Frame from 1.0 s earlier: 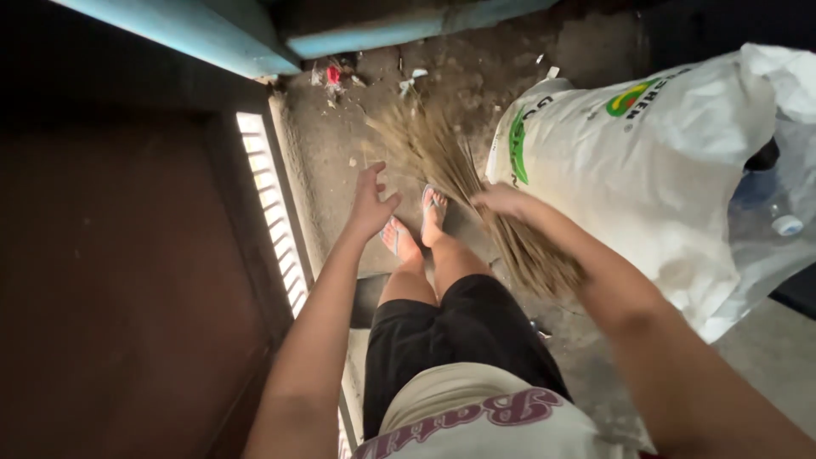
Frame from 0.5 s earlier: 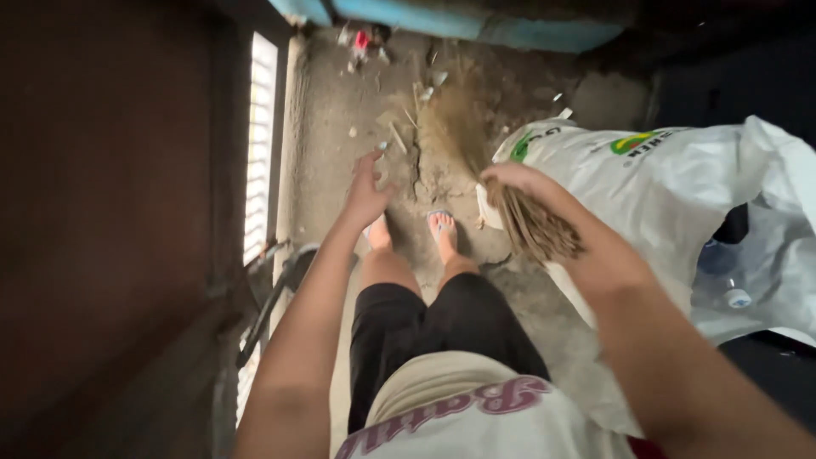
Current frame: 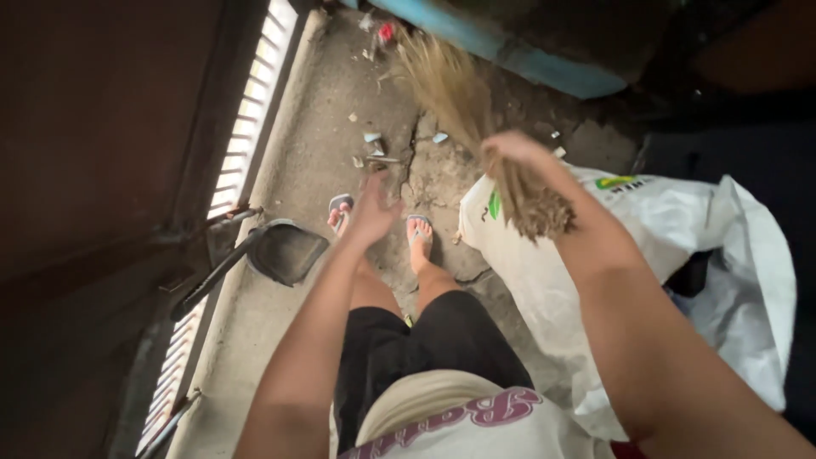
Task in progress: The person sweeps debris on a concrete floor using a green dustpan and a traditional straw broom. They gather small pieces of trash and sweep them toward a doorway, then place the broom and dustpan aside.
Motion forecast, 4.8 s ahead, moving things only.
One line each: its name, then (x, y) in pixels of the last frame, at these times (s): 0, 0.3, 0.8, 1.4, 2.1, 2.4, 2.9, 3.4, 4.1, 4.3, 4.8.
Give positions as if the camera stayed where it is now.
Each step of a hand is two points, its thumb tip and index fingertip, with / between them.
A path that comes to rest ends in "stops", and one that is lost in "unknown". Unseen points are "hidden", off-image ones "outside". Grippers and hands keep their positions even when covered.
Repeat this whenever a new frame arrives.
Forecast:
straw broom: (485, 138) (513, 164) (482, 138) (466, 149) (421, 106) (430, 202) (461, 190) (450, 184) (385, 243) (387, 275) (348, 342)
left hand: (401, 205)/(385, 172) (391, 207)/(371, 176) (381, 203)/(360, 173) (365, 215)/(344, 187) (361, 240)/(338, 216) (362, 246)/(338, 224) (380, 249)/(358, 227) (380, 257)/(356, 233) (271, 284)/(248, 295) (249, 294)/(211, 298) (234, 315)/(225, 301)
right hand: (489, 163)/(490, 165) (513, 167)/(509, 165) (486, 149)/(488, 148) (468, 165)/(468, 152) (435, 131)/(435, 118) (449, 218)/(444, 202) (487, 206)/(479, 197) (465, 212)/(471, 210) (402, 267)/(406, 255) (407, 311)/(410, 278) (354, 372)/(361, 349)

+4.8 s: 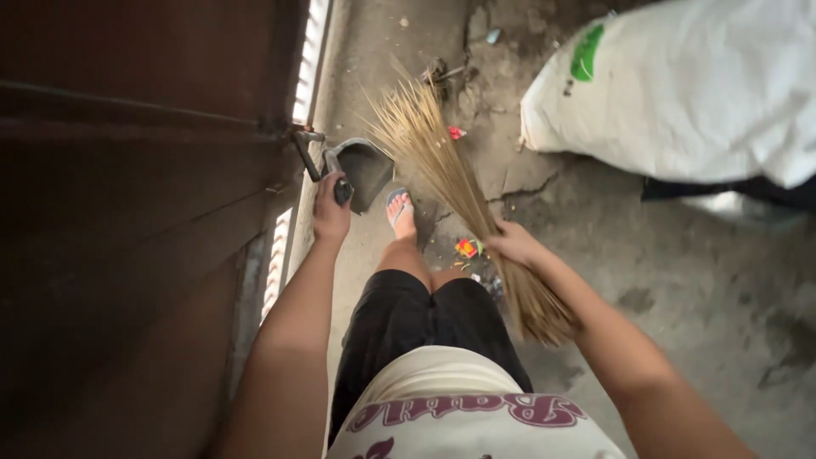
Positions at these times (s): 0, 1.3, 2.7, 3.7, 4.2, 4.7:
straw broom: (469, 210) (395, 306) (419, 279) (470, 437) outside outside
dark long-handled dustpan: (358, 172) (332, 235) (359, 224) (362, 258) stops
left hand: (349, 193)/(341, 174) (290, 276)/(281, 264) (352, 248)/(358, 229) (418, 323)/(437, 311) (468, 402)/(491, 392) (493, 390)/(515, 376)
right hand: (484, 237)/(482, 219) (391, 340)/(417, 302) (405, 315)/(426, 293) (462, 457)/(452, 439) outside outside

